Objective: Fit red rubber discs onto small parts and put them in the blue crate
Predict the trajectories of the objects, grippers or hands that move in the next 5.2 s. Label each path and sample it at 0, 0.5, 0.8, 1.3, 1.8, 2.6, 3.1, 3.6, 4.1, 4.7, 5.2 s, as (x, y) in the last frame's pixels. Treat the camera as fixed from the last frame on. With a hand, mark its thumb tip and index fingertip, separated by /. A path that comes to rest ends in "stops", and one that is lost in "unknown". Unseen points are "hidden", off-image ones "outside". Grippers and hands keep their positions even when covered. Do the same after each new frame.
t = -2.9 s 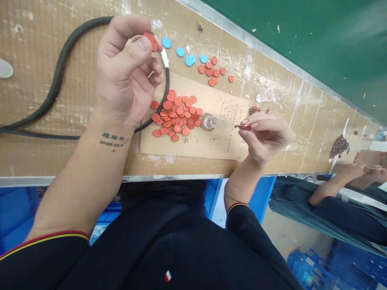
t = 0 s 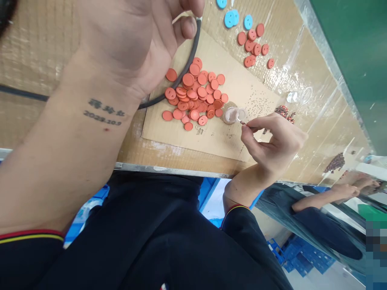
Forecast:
red rubber disc: hidden hidden hidden (256, 45) (271, 112) (270, 123) (273, 123) (272, 123) (277, 127) (280, 128) (275, 129)
small red and black wired part: (246, 125) (245, 125) (250, 124) (294, 128) (299, 133) (305, 136) (295, 137) (314, 143) (296, 135) (289, 135) (283, 132)
right hand: (249, 122)/(240, 132) (250, 123)/(241, 132) (253, 123)/(248, 131) (287, 129)/(308, 133) (286, 131)/(314, 132) (286, 137)/(317, 145) (285, 139)/(284, 148) (288, 143)/(328, 140) (274, 144)/(298, 142) (268, 140)/(303, 147) (264, 138)/(290, 143)

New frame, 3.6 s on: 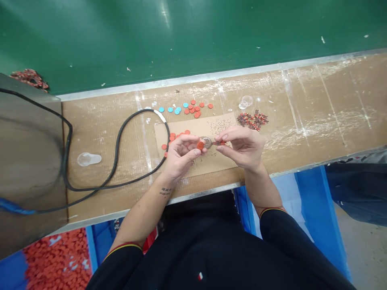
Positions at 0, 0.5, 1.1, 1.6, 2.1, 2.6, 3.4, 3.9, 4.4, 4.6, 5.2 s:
small red and black wired part: (220, 143) (210, 144) (207, 146) (206, 146) (207, 147) (206, 147) (206, 148) (206, 148) (206, 151) (206, 151) (209, 149)
left hand: (203, 151)/(197, 141) (201, 153)/(196, 144) (202, 153)/(197, 144) (203, 154)/(198, 144) (204, 153)/(199, 146) (206, 153)/(199, 149) (206, 155)/(200, 150) (205, 153)/(199, 149) (204, 157)/(197, 152) (205, 155)/(200, 151) (206, 157)/(203, 149)
right hand: (213, 148)/(217, 140) (206, 153)/(209, 148) (206, 152)/(208, 150) (205, 152)/(207, 150) (205, 153)/(207, 151) (206, 154)/(207, 151) (205, 154)/(207, 151) (205, 155)/(206, 154) (204, 157)/(206, 159) (204, 157)/(206, 158) (205, 153)/(210, 155)

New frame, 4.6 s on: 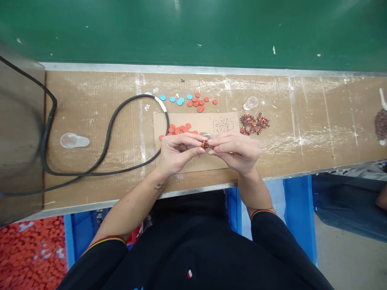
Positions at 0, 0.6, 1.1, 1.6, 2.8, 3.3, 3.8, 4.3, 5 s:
small red and black wired part: (209, 147) (212, 145) (216, 148) (218, 149) (211, 145) (208, 142) (209, 142) (209, 145) (209, 146)
left hand: (207, 151)/(201, 146) (208, 153)/(207, 145) (207, 154)/(209, 147) (206, 155)/(210, 148) (207, 151)/(205, 146) (205, 147)/(202, 144) stops
right hand: (206, 154)/(208, 155) (208, 150)/(213, 152) (207, 152)/(218, 153) (206, 155)/(220, 154) (207, 147)/(211, 150) (209, 148)/(209, 146) (209, 149)/(209, 145) (207, 150)/(209, 150) (208, 153)/(208, 152)

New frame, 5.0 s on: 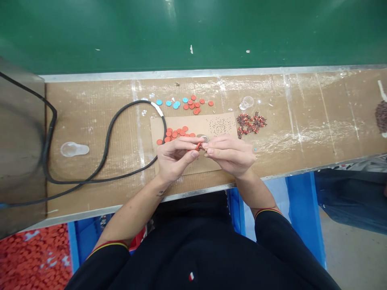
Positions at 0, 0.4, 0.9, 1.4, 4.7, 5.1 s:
red rubber disc: (199, 147) (197, 146) (197, 146) (200, 147) (293, 190) hidden
small red and black wired part: (204, 148) (202, 148) (202, 148) (207, 148) (292, 186) hidden
right hand: (205, 155)/(202, 154) (207, 155)/(200, 156) (204, 153)/(201, 152) (202, 154)/(205, 148) (291, 185)/(293, 182) (273, 130)/(267, 125)

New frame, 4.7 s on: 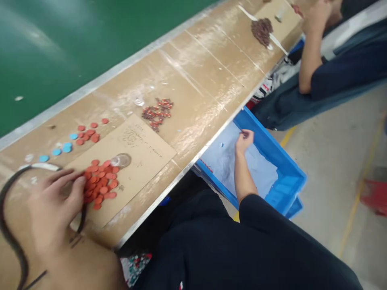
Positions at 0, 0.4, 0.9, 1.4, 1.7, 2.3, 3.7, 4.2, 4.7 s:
red rubber disc: hidden hidden hidden (43, 176) (41, 180) (49, 176) (30, 181) (17, 192) (68, 180)
small red and black wired part: hidden hidden hidden (106, 97) (97, 135) (107, 147) (115, 163) (107, 163) (78, 182)
right hand: (240, 132)/(240, 130) (182, 104)/(176, 103) (175, 106)/(175, 106) (112, 102)/(108, 98) (103, 132)/(80, 136) (107, 151)/(107, 151) (117, 167)/(116, 166) (110, 167)/(109, 165) (87, 186)/(68, 186)

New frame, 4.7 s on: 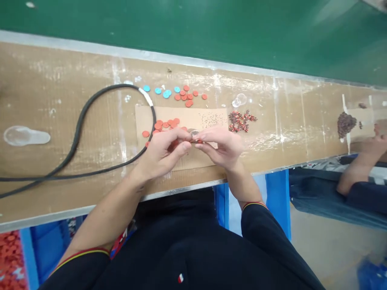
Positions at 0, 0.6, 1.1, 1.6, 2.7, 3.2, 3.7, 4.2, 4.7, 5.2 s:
small red and black wired part: (198, 141) (192, 147) (193, 142) (193, 141) (192, 146) (192, 145) (197, 150) (197, 152) (196, 147) (199, 145)
left hand: (192, 143)/(192, 146) (200, 153)/(194, 143) (193, 144)/(190, 143) (193, 143)/(188, 145) (194, 146)/(191, 151) (194, 146)/(190, 150) (200, 155)/(193, 156) (199, 158)/(191, 160) (202, 157)/(189, 155) (201, 153)/(194, 153)
right hand: (194, 146)/(196, 141) (195, 149)/(197, 134) (196, 148)/(203, 136) (195, 145)/(198, 134) (190, 149)/(191, 149) (191, 150)/(191, 153) (196, 152)/(191, 149) (194, 150)/(192, 151) (194, 160)/(188, 148) (196, 149)/(193, 145)

